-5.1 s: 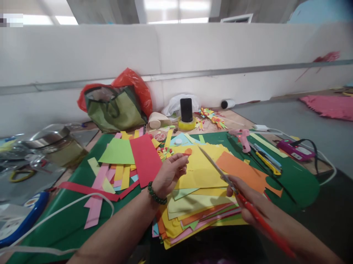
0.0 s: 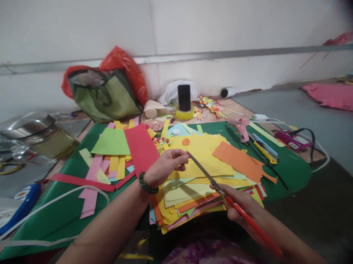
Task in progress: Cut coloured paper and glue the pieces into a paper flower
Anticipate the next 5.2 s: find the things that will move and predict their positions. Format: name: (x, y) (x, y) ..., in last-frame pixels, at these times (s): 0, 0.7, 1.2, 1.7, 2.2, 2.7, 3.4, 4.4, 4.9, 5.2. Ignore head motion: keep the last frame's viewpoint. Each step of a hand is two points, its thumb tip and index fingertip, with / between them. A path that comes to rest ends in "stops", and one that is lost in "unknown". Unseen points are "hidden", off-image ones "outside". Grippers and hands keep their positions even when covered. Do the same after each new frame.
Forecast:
red-handled scissors: (226, 197) (228, 200) (228, 199) (229, 199) (230, 201) (230, 201) (231, 203) (245, 176) (224, 155) (227, 150)
small red paper circle: (188, 154) (188, 156) (189, 156) (188, 157) (188, 158) (188, 157) (188, 161) (185, 157) (181, 147) (184, 148)
left hand: (194, 156)/(187, 161) (194, 158)/(187, 162) (194, 158)/(187, 161) (194, 159)/(187, 162) (193, 160)/(188, 163) (193, 160)/(187, 162) (192, 164)/(187, 165) (189, 159)/(184, 160) (184, 147)/(179, 148) (186, 149)/(182, 150)
right hand: (218, 206)/(207, 189) (224, 211)/(207, 190) (225, 213)/(210, 189) (227, 211)/(211, 190) (229, 214)/(210, 191) (228, 213)/(211, 192) (228, 219)/(208, 197) (235, 179)/(229, 169) (225, 156)/(224, 153) (190, 145)/(189, 142)

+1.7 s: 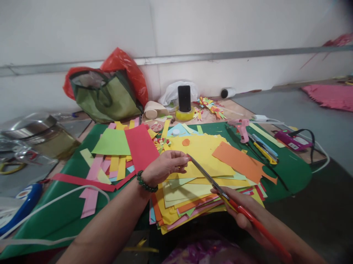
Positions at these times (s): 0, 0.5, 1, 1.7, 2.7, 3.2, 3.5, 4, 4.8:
red-handled scissors: (228, 199) (230, 201) (230, 201) (230, 203) (245, 177) (223, 155) (227, 150) stops
small red paper circle: (188, 157) (188, 158) (188, 157) (188, 161) (184, 157) (181, 147) (184, 148) (180, 143) (180, 145)
left hand: (194, 160)/(187, 162) (193, 160)/(188, 163) (193, 161)/(187, 162) (192, 164)/(187, 166) (189, 159)/(184, 160) (184, 148)/(179, 149) (186, 150)/(182, 150) (181, 147)/(181, 145) (184, 146)/(180, 146)
right hand: (227, 211)/(211, 190) (228, 214)/(210, 191) (227, 213)/(211, 193) (227, 219)/(208, 197) (235, 180)/(229, 169) (224, 157)/(224, 154) (190, 145)/(189, 142) (177, 144)/(179, 139) (180, 144)/(180, 141)

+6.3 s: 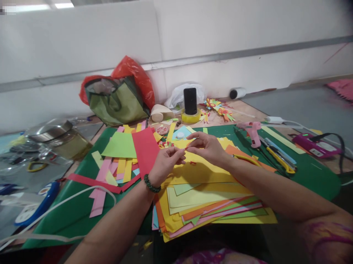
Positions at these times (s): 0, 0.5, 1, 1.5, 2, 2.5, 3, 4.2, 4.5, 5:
left hand: (189, 149)/(185, 155) (187, 148)/(185, 153) (186, 148)/(187, 149) stops
right hand: (187, 149)/(187, 140) (188, 148)/(186, 143) (191, 151)/(181, 150) stops

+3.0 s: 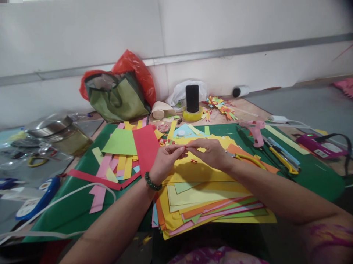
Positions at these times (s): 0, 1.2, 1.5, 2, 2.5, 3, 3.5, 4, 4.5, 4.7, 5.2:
left hand: (189, 147)/(188, 148) (188, 147)/(187, 147) (189, 148)/(187, 147) (189, 148)/(187, 146) (189, 148)/(188, 147) (189, 147)/(184, 150) (189, 147)/(184, 151) (189, 152)/(189, 149) (186, 152)/(190, 150) (186, 150)/(191, 152) (182, 141)/(184, 148)

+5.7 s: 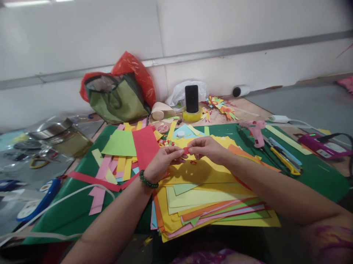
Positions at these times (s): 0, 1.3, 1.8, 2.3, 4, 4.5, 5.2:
pink hot glue gun: (255, 129) (255, 129) (264, 120) (207, 132) (203, 136) (241, 119) (224, 152)
small red paper circle: (186, 150) (178, 150) (190, 163) (185, 160) stops
small orange paper circle: hidden (190, 145) (190, 145) (190, 145) (190, 145) (192, 148) (195, 155)
left hand: (186, 151)/(185, 154) (179, 145)/(177, 149) (189, 159)/(189, 165) (187, 160)/(188, 164) (188, 159)/(187, 164) (188, 159)/(186, 165) (180, 158)/(181, 163)
right hand: (187, 152)/(188, 152) (255, 145)/(260, 152) (254, 127)/(258, 131) (203, 145)/(218, 148) (203, 147)/(217, 147) (227, 126)/(235, 134) (219, 162)/(204, 155)

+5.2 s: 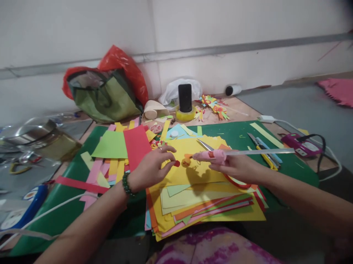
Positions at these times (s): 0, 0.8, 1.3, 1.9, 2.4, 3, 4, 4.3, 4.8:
pink hot glue gun: (214, 157) (216, 165) (220, 171) (252, 129) (246, 135) (248, 133) (238, 136) stops
small red paper circle: (177, 164) (177, 164) (177, 164) (188, 165) (195, 165) (198, 164) (198, 164) (197, 161) (196, 162)
small orange paper circle: (188, 158) (191, 164) (192, 165) (201, 166) (201, 166) (201, 166) (201, 166) (198, 162) (196, 162)
left hand: (173, 161)/(174, 166) (181, 172)/(181, 177) (187, 180)/(186, 187) (189, 170)/(188, 173) (190, 164)/(189, 169) (189, 167)/(195, 161) (183, 160)/(187, 159) (185, 163)/(188, 163) (187, 164)/(190, 164)
right hand: (209, 165)/(196, 158) (212, 174)/(198, 164) (215, 179)/(200, 168) (239, 136)/(249, 147) (234, 140)/(241, 148) (239, 135)/(244, 147) (207, 157)/(210, 161) (199, 159)/(197, 158) (200, 164)/(196, 162)

